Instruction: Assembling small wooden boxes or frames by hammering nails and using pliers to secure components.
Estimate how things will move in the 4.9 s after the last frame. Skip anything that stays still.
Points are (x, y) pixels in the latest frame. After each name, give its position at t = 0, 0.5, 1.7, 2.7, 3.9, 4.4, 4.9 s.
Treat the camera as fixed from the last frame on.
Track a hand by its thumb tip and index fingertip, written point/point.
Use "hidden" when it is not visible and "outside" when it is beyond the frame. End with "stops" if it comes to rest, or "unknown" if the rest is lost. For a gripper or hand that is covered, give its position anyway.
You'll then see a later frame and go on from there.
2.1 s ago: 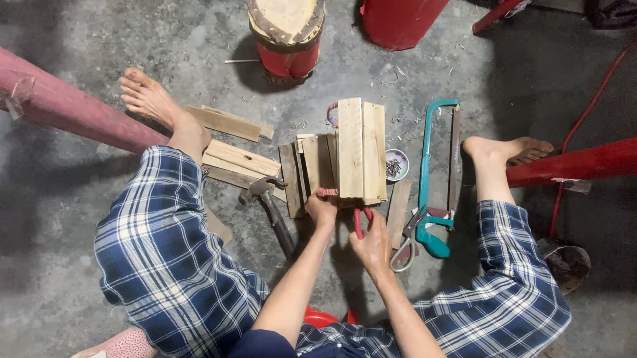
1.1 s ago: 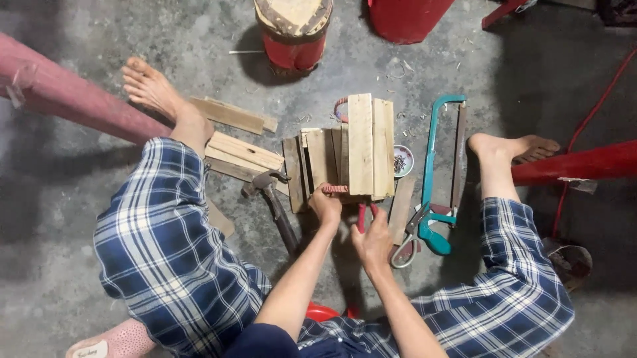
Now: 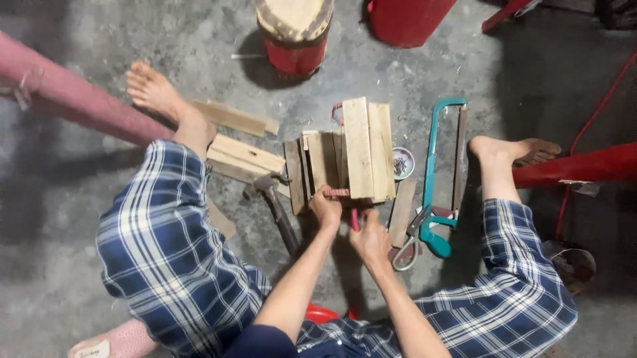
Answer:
wooden slat frame with red rings: (363, 152) (369, 151) (347, 126) (348, 131) (356, 121) (356, 130) (351, 140)
red-handled pliers: (358, 216) (374, 233) (353, 246) (358, 261) stops
left hand: (332, 194)/(335, 195) (337, 192)/(334, 192) (344, 168)/(342, 167) (342, 173)/(343, 173) (339, 160)/(341, 161) (336, 178)/(339, 176) (329, 193)/(331, 190)
right hand: (353, 226)/(367, 217) (366, 255)/(377, 248) (353, 268)/(369, 257) (423, 148)/(432, 139) (397, 143)/(405, 133) (349, 202)/(353, 196) (351, 201)/(350, 197)

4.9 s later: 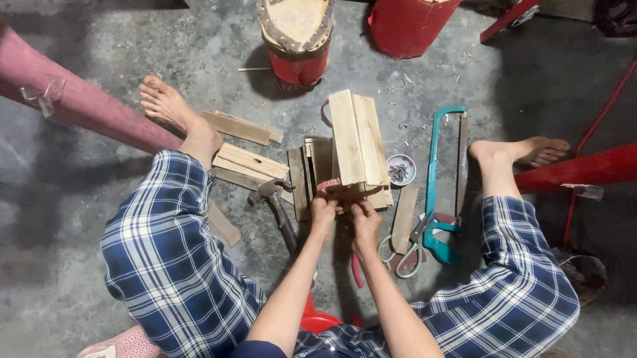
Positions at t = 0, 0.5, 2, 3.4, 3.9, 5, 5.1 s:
wooden slat frame with red rings: (355, 146) (359, 144) (353, 149) (362, 158) stops
left hand: (334, 199)/(336, 195) (343, 188)/(345, 191) (336, 199)/(338, 198) (332, 199)/(334, 199) (329, 200)/(334, 198) (335, 201)/(337, 196) (334, 202)/(335, 197)
right hand: (355, 206)/(354, 202) (358, 208)/(359, 198) (358, 201)/(357, 197) (354, 211)/(355, 214) stops

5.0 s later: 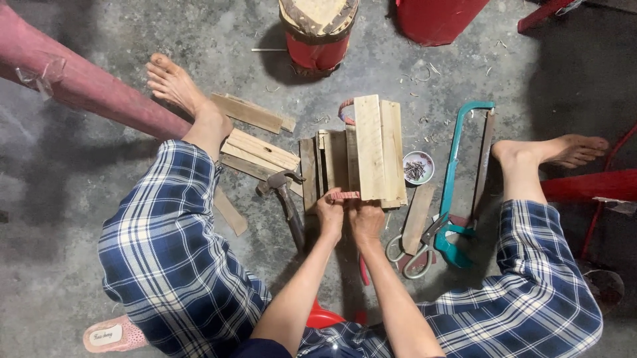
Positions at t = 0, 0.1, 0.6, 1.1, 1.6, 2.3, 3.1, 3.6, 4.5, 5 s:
wooden slat frame with red rings: (373, 152) (371, 152) (380, 149) (369, 146) (371, 146) (380, 145) (383, 144) stops
red-handled pliers: (364, 266) (364, 266) (364, 246) (375, 254) (376, 228) (388, 221) (394, 216) (395, 213) (385, 220) (371, 224)
left hand: (340, 196)/(343, 191) (340, 197)/(341, 192) (341, 190)/(348, 191) (335, 197)/(339, 192) (340, 191)/(342, 188) (343, 190)/(348, 190) (346, 190)/(353, 191) (345, 191)/(353, 190) (352, 196)/(360, 188) (351, 195)/(356, 185)
right hand: (355, 202)/(358, 210) (355, 203)/(358, 209) (353, 267)/(377, 245) (366, 253)/(365, 249) (377, 243)/(385, 227) (380, 232)/(394, 211) (387, 228)/(402, 204) (388, 221)/(401, 202) (384, 227)/(393, 224) (364, 236)/(370, 233)

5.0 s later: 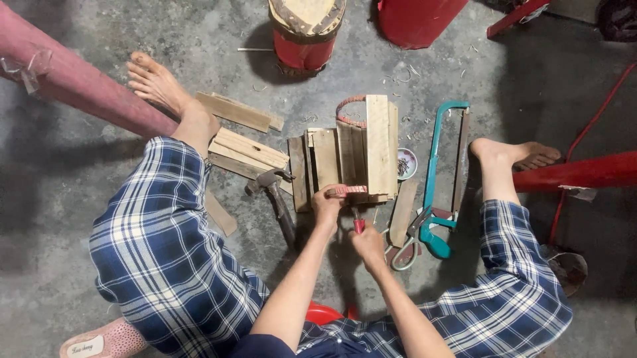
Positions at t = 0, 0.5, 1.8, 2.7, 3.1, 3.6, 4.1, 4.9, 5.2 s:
wooden slat frame with red rings: (371, 149) (362, 147) (350, 151) (350, 153) (353, 153) (349, 151) (365, 150) (346, 152) (345, 153)
red-handled pliers: (358, 223) (360, 220) (352, 219) (381, 235) (383, 212) (380, 200) (369, 209) (371, 190) (371, 190)
left hand: (338, 195)/(343, 185) (331, 192)/(338, 194) (324, 195)/(323, 190) (326, 193)/(323, 191) (327, 194)/(326, 193) (328, 207)/(327, 206) (335, 209)/(335, 209) (329, 202)/(331, 201) (326, 203)/(326, 202)
right hand: (352, 235)/(357, 232) (359, 230)/(365, 226) (351, 235)/(357, 214) (374, 225)/(382, 216) (368, 208)/(381, 200) (366, 193)/(375, 185) (369, 193)/(373, 187) (359, 198)/(364, 184) (358, 200)/(363, 188)

